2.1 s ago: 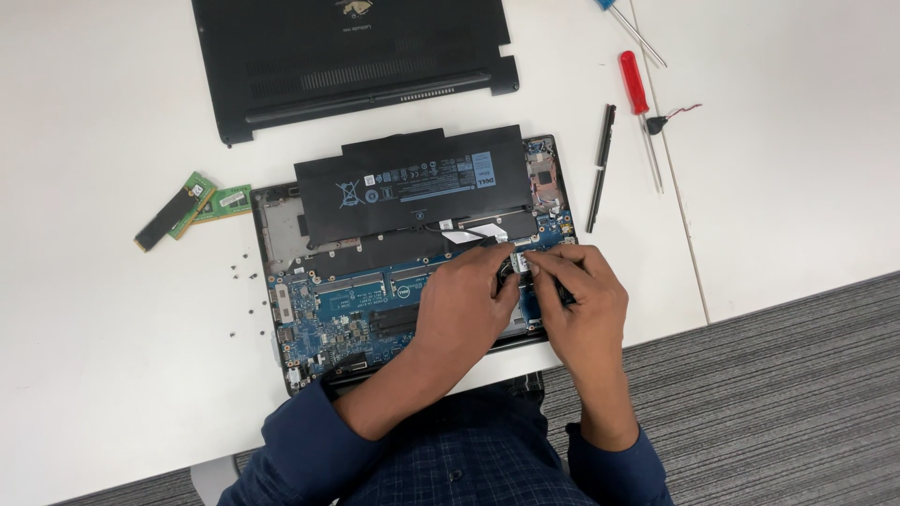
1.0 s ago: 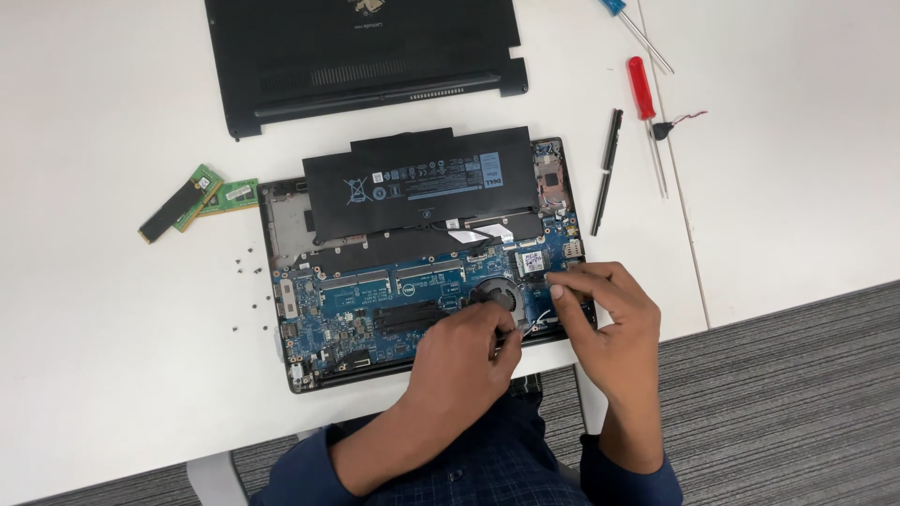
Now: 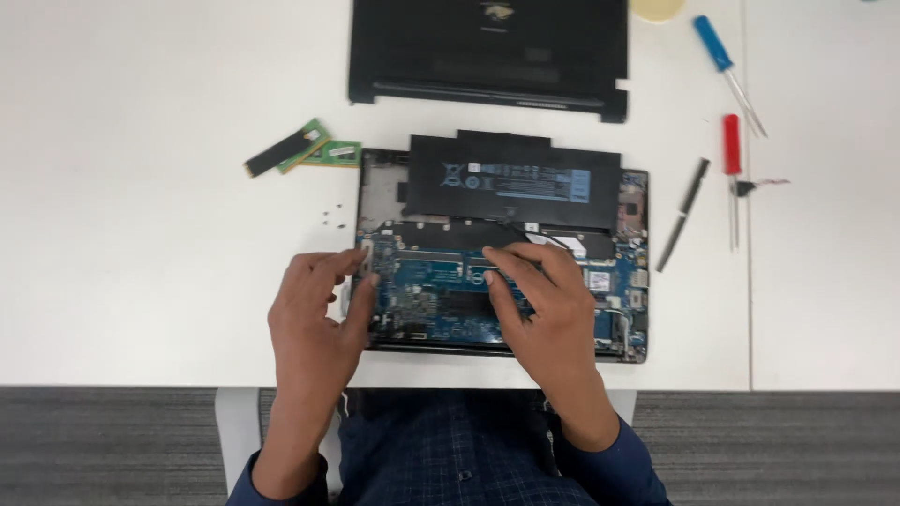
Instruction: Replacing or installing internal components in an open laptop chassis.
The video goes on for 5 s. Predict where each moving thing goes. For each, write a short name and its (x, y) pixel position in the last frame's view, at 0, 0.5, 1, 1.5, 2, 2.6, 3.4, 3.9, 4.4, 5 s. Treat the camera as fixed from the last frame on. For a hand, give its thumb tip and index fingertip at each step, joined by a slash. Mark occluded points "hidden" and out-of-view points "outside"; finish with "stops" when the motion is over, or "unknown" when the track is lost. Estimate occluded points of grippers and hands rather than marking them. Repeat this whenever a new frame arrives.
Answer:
open laptop chassis: (501, 256) (501, 256) (501, 256) (507, 250) (523, 246) (513, 250) stops
tiny black screw: (353, 260) (353, 260) (353, 260) (353, 260) (344, 262) (332, 265) (343, 260) hidden hidden (571, 265)
left hand: (371, 279)/(363, 252) (296, 285)/(292, 265) (320, 292)/(313, 282) (335, 277)/(333, 267) (344, 266)/(344, 262) (311, 241)/(330, 267) (337, 254)/(358, 271) (296, 256)/(296, 246) (337, 248)/(334, 239) (562, 270)/(570, 273)
right hand: (489, 274)/(490, 252) (379, 258)/(378, 244) (380, 251)/(374, 241) (365, 278)/(358, 266) (389, 273)/(377, 265) (378, 257)/(375, 245) (337, 267)/(337, 254) (384, 245)/(381, 232) (455, 252)/(457, 242) (571, 272)/(578, 258)

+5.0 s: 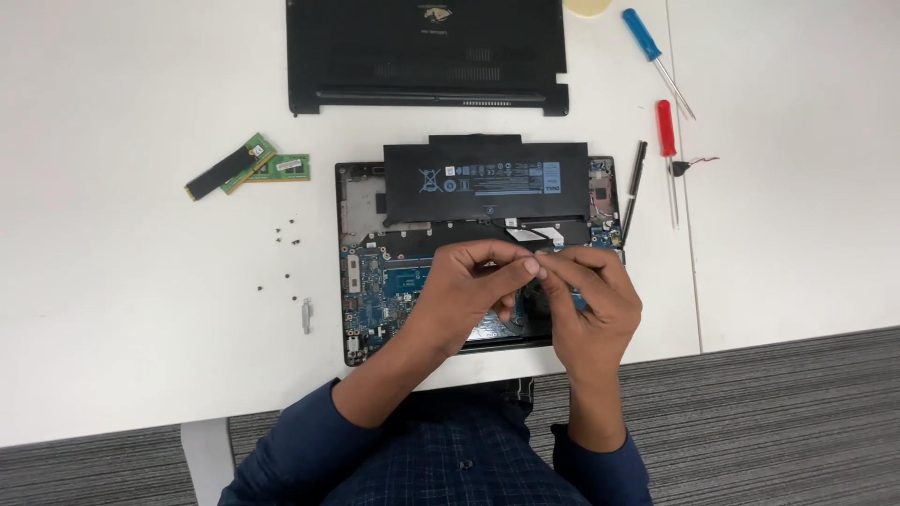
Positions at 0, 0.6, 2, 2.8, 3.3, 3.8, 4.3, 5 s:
blue-handled screwdriver: (655, 59) (655, 59) (639, 251) (624, 278) (633, 288) (662, 332) (669, 347) (648, 343)
tiny black screw: (537, 260) hidden hidden (508, 268) (513, 267) (553, 283) (560, 286) hidden
left hand: (530, 266)/(536, 268) (545, 266)/(546, 270) (502, 267)/(507, 255) (497, 273)/(505, 257) (504, 270)/(514, 254) (541, 281)/(553, 269) (552, 284)/(561, 272) (547, 252)/(559, 264)
right hand: (538, 267)/(544, 254) (683, 182)/(684, 169) (655, 253)/(648, 240) (628, 279)/(632, 262) (623, 290)/(648, 273) (576, 294)/(581, 288) (573, 303)/(584, 287) (614, 280)/(627, 265)

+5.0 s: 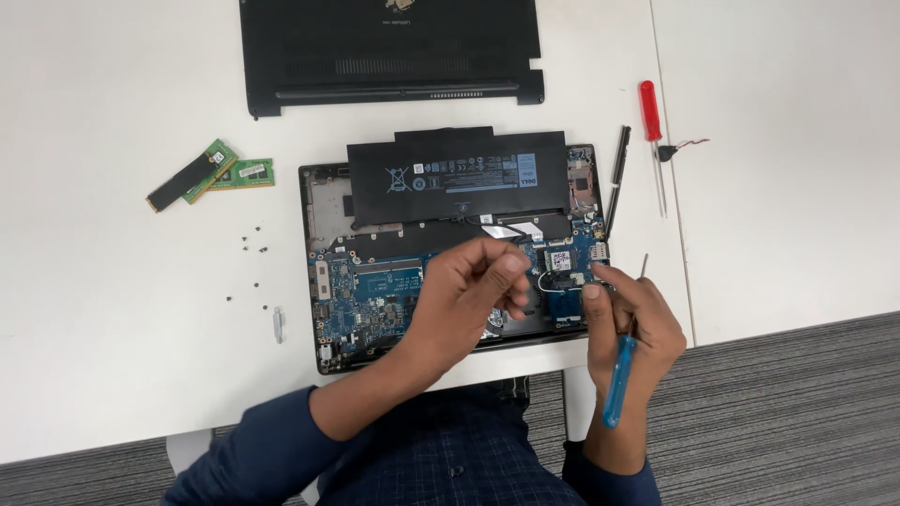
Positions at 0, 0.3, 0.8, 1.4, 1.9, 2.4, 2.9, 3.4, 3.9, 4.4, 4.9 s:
blue-handled screwdriver: (626, 344) (626, 329) (619, 305) (602, 307) (579, 303) (574, 301) (577, 301) stops
left hand: (516, 260)/(530, 270) (583, 250)/(580, 268) (568, 260)/(566, 255) (532, 280)/(529, 276) (533, 278)/(530, 273) (540, 276)/(531, 270) (538, 282)/(522, 265) (539, 267)/(521, 273) (548, 276)/(534, 276) (551, 277)/(549, 249) (550, 275)/(542, 248)
right hand: (588, 282)/(600, 266) (581, 260)/(597, 245) (591, 254)/(598, 244) (575, 262)/(579, 250) (576, 286)/(560, 251) (572, 280)/(558, 252) (569, 273)/(560, 254) stops

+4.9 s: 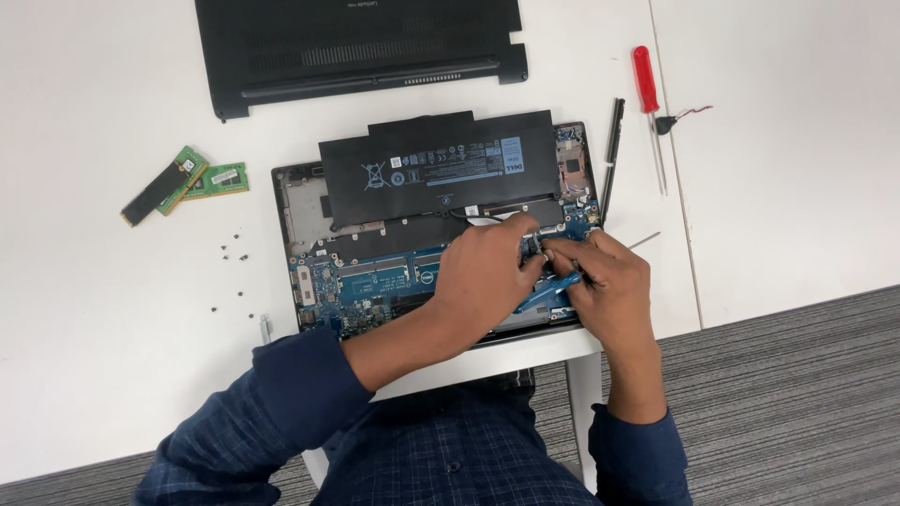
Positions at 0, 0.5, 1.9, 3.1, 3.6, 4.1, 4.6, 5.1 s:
blue-handled screwdriver: (572, 278) (575, 280) (577, 283) (575, 282) (701, 286) (679, 258) (637, 275) (617, 287)
left hand: (539, 260)/(531, 232) (540, 256)/(532, 248) stops
right hand: (557, 256)/(550, 236) (556, 254)/(554, 235) (550, 254)/(550, 238) (572, 268)/(551, 240) (690, 255)/(635, 246) (644, 243)/(692, 224) (613, 268)/(664, 255) (595, 282)/(637, 274)

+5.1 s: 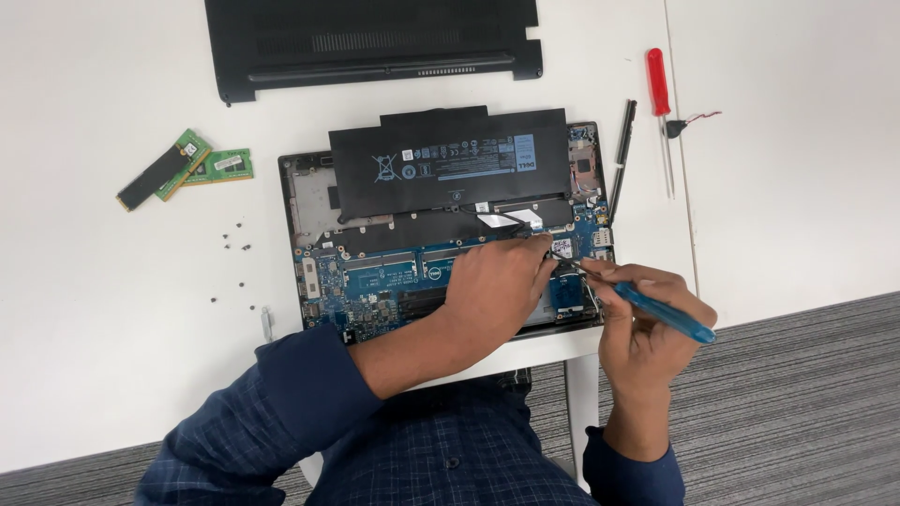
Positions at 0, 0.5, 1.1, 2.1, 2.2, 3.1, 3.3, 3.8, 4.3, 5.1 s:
blue-handled screwdriver: (626, 291) (619, 290) (617, 287) (613, 262) (611, 260) (590, 259) (579, 265) (582, 266) (586, 257) (587, 268)
left hand: (552, 266)/(545, 246) (553, 265)/(544, 244) (553, 265)/(544, 244) (551, 266)/(544, 243) (551, 265)/(544, 244) (553, 264)/(546, 246) (554, 266)/(545, 254) (550, 271)/(549, 246) (576, 277)/(587, 241) (585, 289)/(603, 249)
right hand: (604, 285)/(647, 279) (601, 285)/(641, 280) (596, 285)/(635, 277) (603, 269)/(680, 246) (626, 266)/(681, 239) (592, 262)/(615, 239) (585, 275)/(603, 247) (571, 267)/(624, 282) (582, 263)/(629, 271) (586, 268)/(619, 254)

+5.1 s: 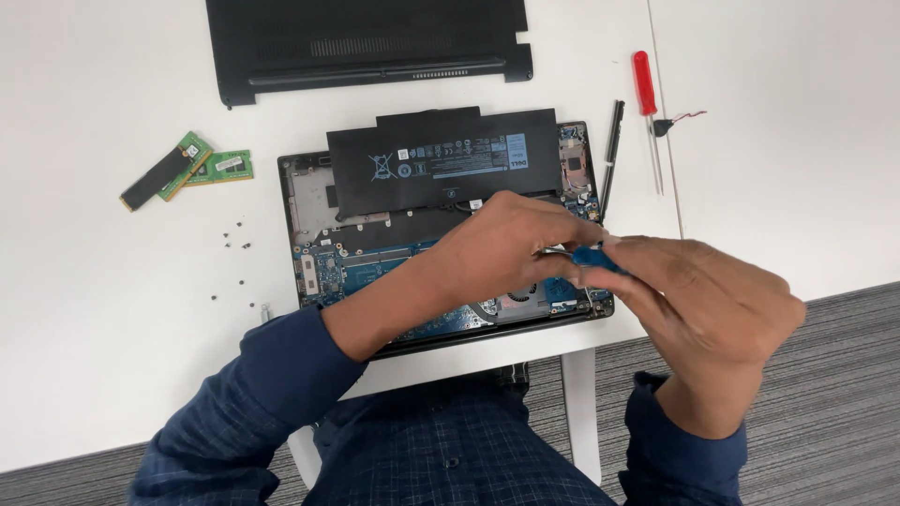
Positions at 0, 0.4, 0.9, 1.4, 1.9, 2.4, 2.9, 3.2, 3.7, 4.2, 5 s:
left hand: (585, 279)/(603, 239) (595, 264)/(605, 242) (602, 267)/(605, 238) (535, 267)/(562, 232) (539, 267)/(556, 246) (532, 249)/(540, 243) (530, 249)/(540, 236) (538, 271)/(540, 245) (538, 260)/(539, 246) (538, 260)/(542, 244) (588, 277)/(599, 237)
right hand: (585, 256)/(618, 240) (588, 250)/(612, 212) (599, 248)/(639, 218) (597, 260)/(623, 223) (632, 237)/(624, 222) (599, 259)/(637, 247) (609, 251)/(630, 240) (615, 243)/(626, 254) (601, 253)/(626, 248) (611, 252)/(618, 257) (595, 249)/(638, 259)

